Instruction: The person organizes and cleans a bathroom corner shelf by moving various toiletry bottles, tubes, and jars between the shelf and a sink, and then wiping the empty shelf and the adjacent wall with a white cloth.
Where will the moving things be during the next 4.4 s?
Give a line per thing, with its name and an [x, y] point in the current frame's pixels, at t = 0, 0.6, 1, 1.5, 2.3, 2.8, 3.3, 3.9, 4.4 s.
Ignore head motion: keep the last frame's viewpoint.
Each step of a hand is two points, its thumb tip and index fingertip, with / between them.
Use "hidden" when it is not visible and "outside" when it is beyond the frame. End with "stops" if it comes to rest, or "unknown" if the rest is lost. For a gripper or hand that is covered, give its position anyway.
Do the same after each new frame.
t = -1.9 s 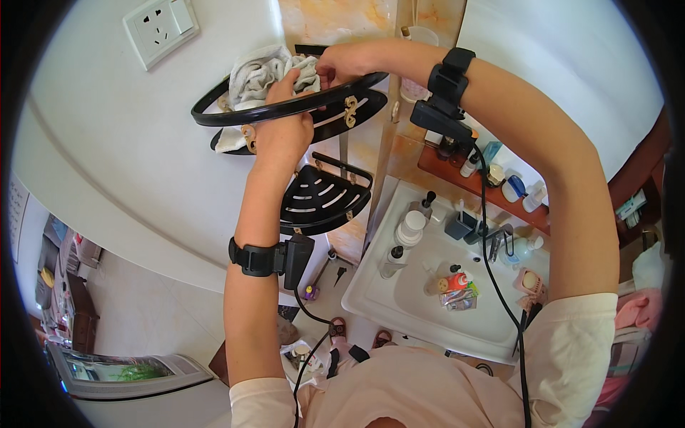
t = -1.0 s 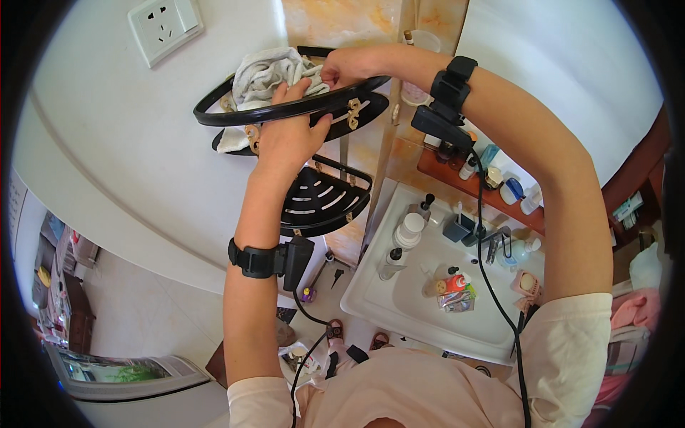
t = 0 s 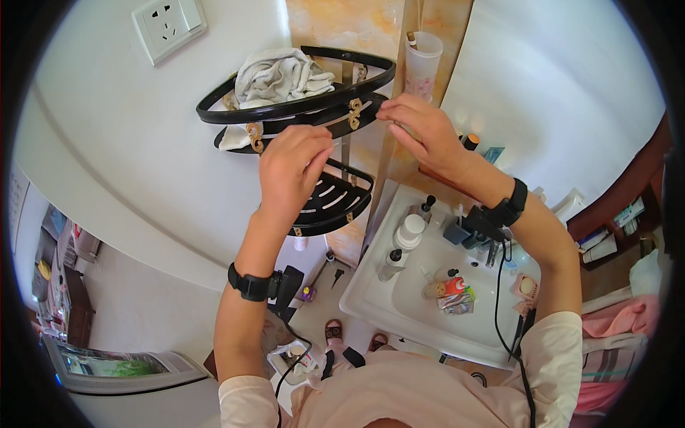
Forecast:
left hand: [330, 152]/[328, 142] [291, 238]/[290, 235] [291, 216]/[288, 209] [313, 217]/[299, 206] [320, 194]/[320, 192] [353, 190]/[352, 185] [358, 190]/[357, 185] [369, 189]/[368, 184] [368, 192]/[367, 186]
right hand: [392, 128]/[386, 118] [352, 147]/[336, 114] [360, 138]/[336, 107] [422, 121]/[416, 100] [398, 112]/[386, 102] [388, 103]/[382, 102] [381, 116]/[380, 105] [370, 116]/[371, 110] [376, 125]/[370, 113]

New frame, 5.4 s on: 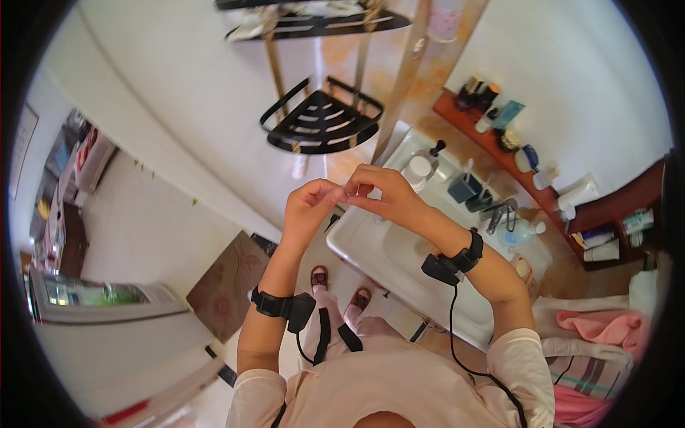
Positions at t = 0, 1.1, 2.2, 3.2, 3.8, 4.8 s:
white cleaning cloth: [252, 21] hidden hidden outside outside outside
left hand: [339, 190]/[342, 192] [285, 316]/[281, 314] [249, 251]/[247, 241] [346, 25]/[345, 17] [340, 65]/[346, 28] [342, 55]/[349, 21]
right hand: [350, 201]/[352, 193] [306, 312]/[309, 309] [270, 269]/[270, 261] [395, 27]/[389, 13] [401, 32]/[390, 24] [400, 30]/[396, 18]

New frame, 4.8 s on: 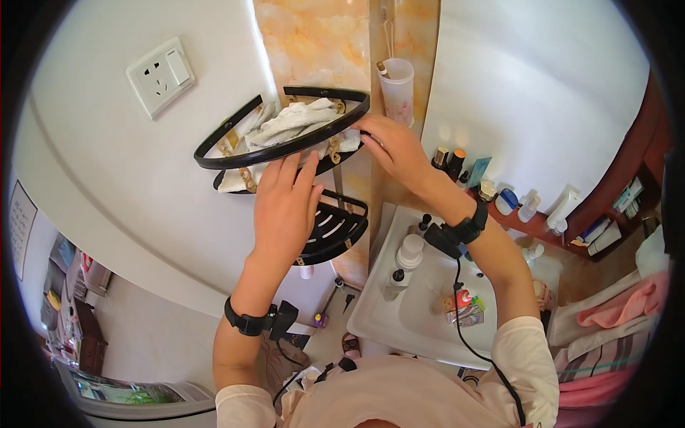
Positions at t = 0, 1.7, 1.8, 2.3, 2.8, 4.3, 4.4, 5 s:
left hand: [319, 187]/[317, 153] [317, 190]/[315, 158] [320, 186]/[319, 153] [330, 194]/[323, 147] [332, 201]/[330, 147] [247, 211]/[234, 176] [260, 208]/[248, 171] [255, 214]/[234, 173]
right hand: [362, 142]/[356, 131] [373, 158]/[355, 149] [372, 150]/[353, 139] [370, 153]/[346, 133] [374, 162]/[344, 140] [324, 221]/[295, 182] [305, 221]/[278, 174] [297, 213]/[269, 164]

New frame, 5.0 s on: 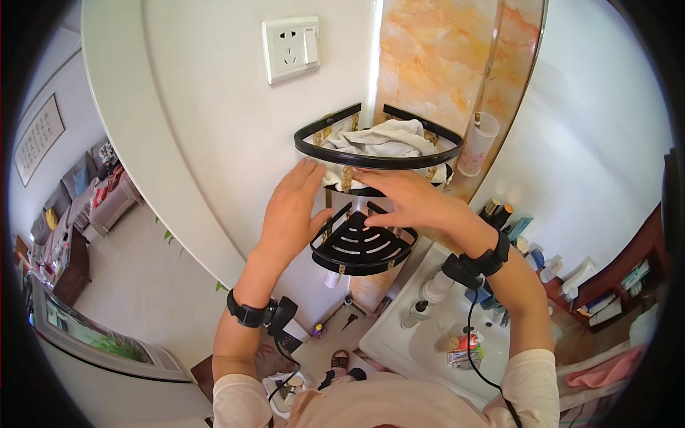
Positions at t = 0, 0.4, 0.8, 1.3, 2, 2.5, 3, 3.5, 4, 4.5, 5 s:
white cleaning cloth: [380, 146] [374, 144] [345, 160] [343, 153] [354, 151] [356, 155] [368, 152] [381, 156] [386, 163] [354, 152] [357, 150]
left hand: [328, 211]/[325, 166] [327, 204]/[329, 172] [275, 177]/[273, 162] [323, 158]/[320, 137] [334, 170]/[340, 145] [353, 183]/[361, 147] [293, 189]/[294, 169] [328, 176]/[325, 158] [336, 182]/[334, 171] [350, 177]/[348, 160] [352, 182]/[350, 165]
right hand: [370, 222]/[358, 170] [380, 227]/[370, 189] [421, 166]/[421, 147] [406, 171]/[414, 151] [400, 178]/[410, 153] [404, 168]/[405, 148] [435, 175]/[432, 150] [388, 124]/[381, 132] [353, 161]/[341, 164] [319, 117]/[310, 114] [343, 128]/[336, 127]

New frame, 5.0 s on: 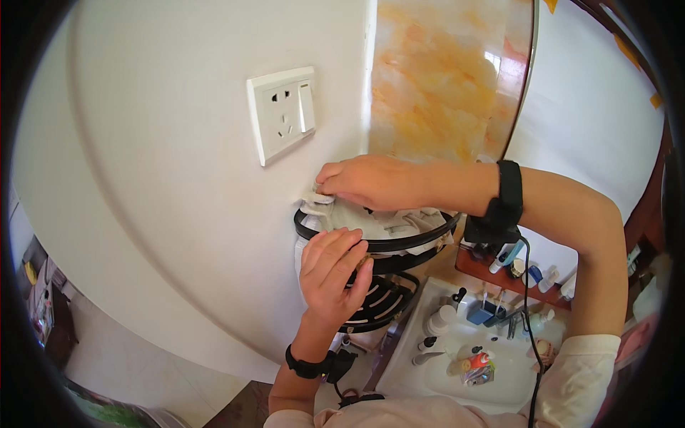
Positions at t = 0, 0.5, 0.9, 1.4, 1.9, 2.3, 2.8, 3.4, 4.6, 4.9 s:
white cleaning cloth: [364, 224] [361, 219] [360, 220] [370, 208] [405, 211] [427, 219] [354, 205] [350, 205] [405, 219] [427, 221]
left hand: [364, 261]/[363, 247] [362, 261]/[362, 249] [362, 263]/[362, 248] [360, 266]/[362, 250] [357, 258]/[359, 243] [411, 216]/[419, 199] [339, 161]/[330, 155] [354, 169]/[345, 170] [441, 192]/[442, 187] [434, 211]/[446, 203]
right hand: [341, 198]/[333, 196] [332, 187]/[325, 179] [344, 194]/[336, 189] [384, 147]/[382, 143] [475, 177]/[470, 168] [453, 210]/[444, 198] [446, 212]/[441, 199] [445, 218]/[441, 202] [486, 208]/[481, 197] [479, 212]/[476, 200]

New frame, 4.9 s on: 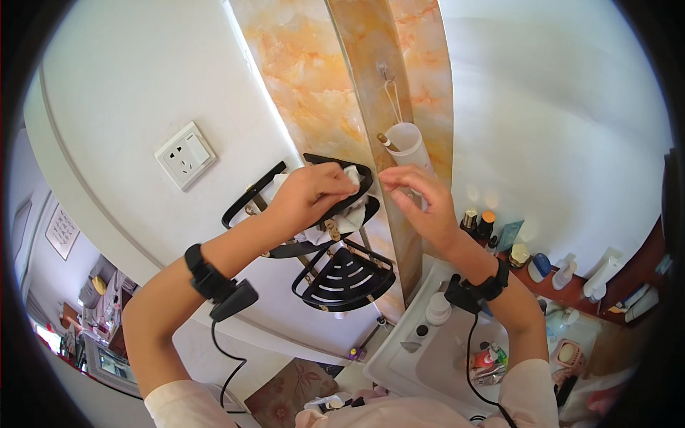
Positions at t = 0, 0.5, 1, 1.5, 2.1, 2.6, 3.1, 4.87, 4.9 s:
white cleaning cloth: [329, 209] [313, 199] [304, 206] [301, 227] [311, 223] [305, 212] [275, 234] [342, 220] [339, 224]
left hand: [341, 198]/[354, 188] [341, 207]/[361, 188] [257, 235]/[267, 223] [277, 213]/[281, 208] [284, 247]/[283, 232] [336, 219]/[326, 210] [257, 227]/[253, 217] [336, 209]/[323, 208] [326, 213]/[314, 212]
right hand: [394, 194]/[388, 181] [390, 190]/[384, 177] [399, 201]/[388, 189] [375, 217]/[365, 196] [353, 241]/[348, 222] [336, 212]/[331, 195] [338, 228]/[329, 206] [377, 301]/[372, 285] [379, 302]/[374, 287]

